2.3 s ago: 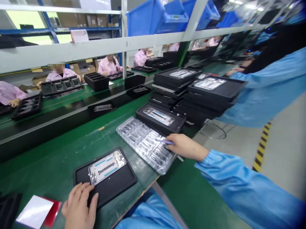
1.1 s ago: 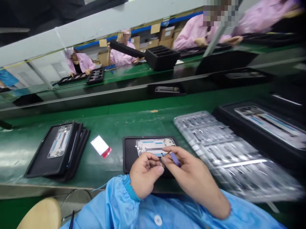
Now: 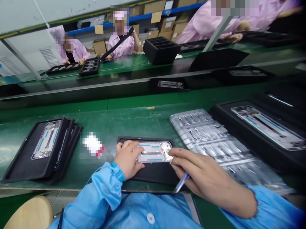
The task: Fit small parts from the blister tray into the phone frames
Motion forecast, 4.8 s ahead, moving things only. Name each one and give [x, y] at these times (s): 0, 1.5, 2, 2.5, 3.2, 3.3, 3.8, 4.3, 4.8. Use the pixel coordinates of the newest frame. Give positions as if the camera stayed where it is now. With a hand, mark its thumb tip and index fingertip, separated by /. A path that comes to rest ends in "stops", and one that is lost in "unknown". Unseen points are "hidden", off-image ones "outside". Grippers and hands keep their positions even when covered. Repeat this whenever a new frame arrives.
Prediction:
purple tweezers: [182, 183] [150, 162] [157, 163] [152, 154] [152, 158] [152, 156] [148, 157] stops
black work tray: [147, 160] [149, 179] stops
silver phone frame with blue strips: [153, 152] [155, 173] [154, 170] stops
small thin black part: hidden hidden [148, 153] [141, 151] hidden hidden hidden hidden hidden
left hand: [142, 166]/[144, 150] [141, 180]/[138, 156] [139, 176]/[138, 157] stops
right hand: [176, 166]/[170, 162] [156, 157]/[155, 160] [160, 159]/[156, 159] [154, 155]/[153, 158] [156, 157]/[154, 158] [156, 157]/[154, 158] [155, 156]/[153, 158] [157, 157]/[156, 158] [155, 154]/[155, 156]

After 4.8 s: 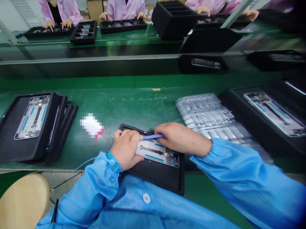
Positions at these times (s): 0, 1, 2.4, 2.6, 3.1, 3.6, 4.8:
purple tweezers: [153, 137] [186, 145] [183, 145] [184, 144] [180, 148] stops
right hand: [160, 137]/[158, 138] [170, 141]/[170, 143] [169, 141]/[167, 144] [170, 140]/[168, 144] [168, 143]/[166, 145] stops

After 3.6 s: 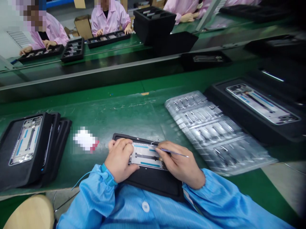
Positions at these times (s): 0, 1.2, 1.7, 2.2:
purple tweezers: [171, 152] [170, 154] [170, 152] [201, 168]
right hand: [159, 149]/[157, 151] [157, 149]/[156, 151] [157, 149]/[156, 151] [176, 157]/[175, 157]

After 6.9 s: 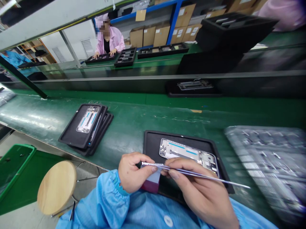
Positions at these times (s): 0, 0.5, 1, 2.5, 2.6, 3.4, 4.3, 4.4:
purple tweezers: [198, 176] [194, 174] [200, 144] [184, 142] [185, 142] outside outside outside
white and red sticker sheet: [152, 177] [152, 178] [126, 146] [121, 138] [120, 138] [122, 137] stops
left hand: [157, 167]/[155, 164] [157, 168]/[155, 165] [127, 137]/[123, 131] [119, 131]/[113, 125] [118, 130]/[113, 124] [141, 147]/[138, 136] [156, 156]/[158, 151] [157, 156]/[159, 151]
right hand: [170, 169]/[167, 166] [169, 168]/[165, 167] [180, 144]/[180, 150] [170, 144]/[170, 145] [170, 143]/[170, 145] outside/[270, 162] outside outside

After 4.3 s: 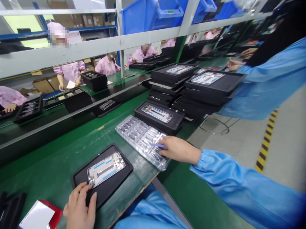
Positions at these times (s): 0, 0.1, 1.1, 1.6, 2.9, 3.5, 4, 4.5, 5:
purple tweezers: [160, 146] [157, 146] [158, 132] hidden [121, 176] [112, 176] [114, 185] [111, 180] [111, 187]
silver phone frame with blue strips: [106, 169] [106, 169] [106, 169] [106, 169] [111, 180] [117, 192] stops
left hand: [92, 194]/[92, 186] [92, 194]/[92, 185] [90, 199]/[88, 193] [98, 197]/[97, 191] [109, 202]/[106, 195] [109, 210]/[105, 202] stops
right hand: [163, 150]/[162, 148] [158, 148]/[160, 148] [156, 135]/[157, 135] unknown

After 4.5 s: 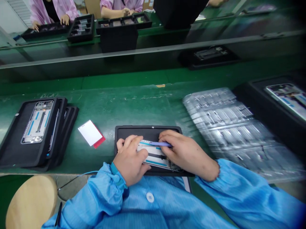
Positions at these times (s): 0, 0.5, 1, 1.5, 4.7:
purple tweezers: [158, 144] [155, 149] [157, 153] hidden [182, 166]
black work tray: [151, 151] [151, 151] [151, 151] [151, 151] [144, 142]
silver phone frame with blue strips: [157, 156] [155, 155] [156, 155] [160, 156] [153, 139]
left hand: [148, 166]/[145, 156] [148, 165]/[144, 156] [148, 165]/[145, 157] [147, 164]/[144, 156] [120, 181]/[121, 179]
right hand: [164, 144]/[160, 143] [161, 146]/[160, 145] [165, 151]/[159, 144] unknown

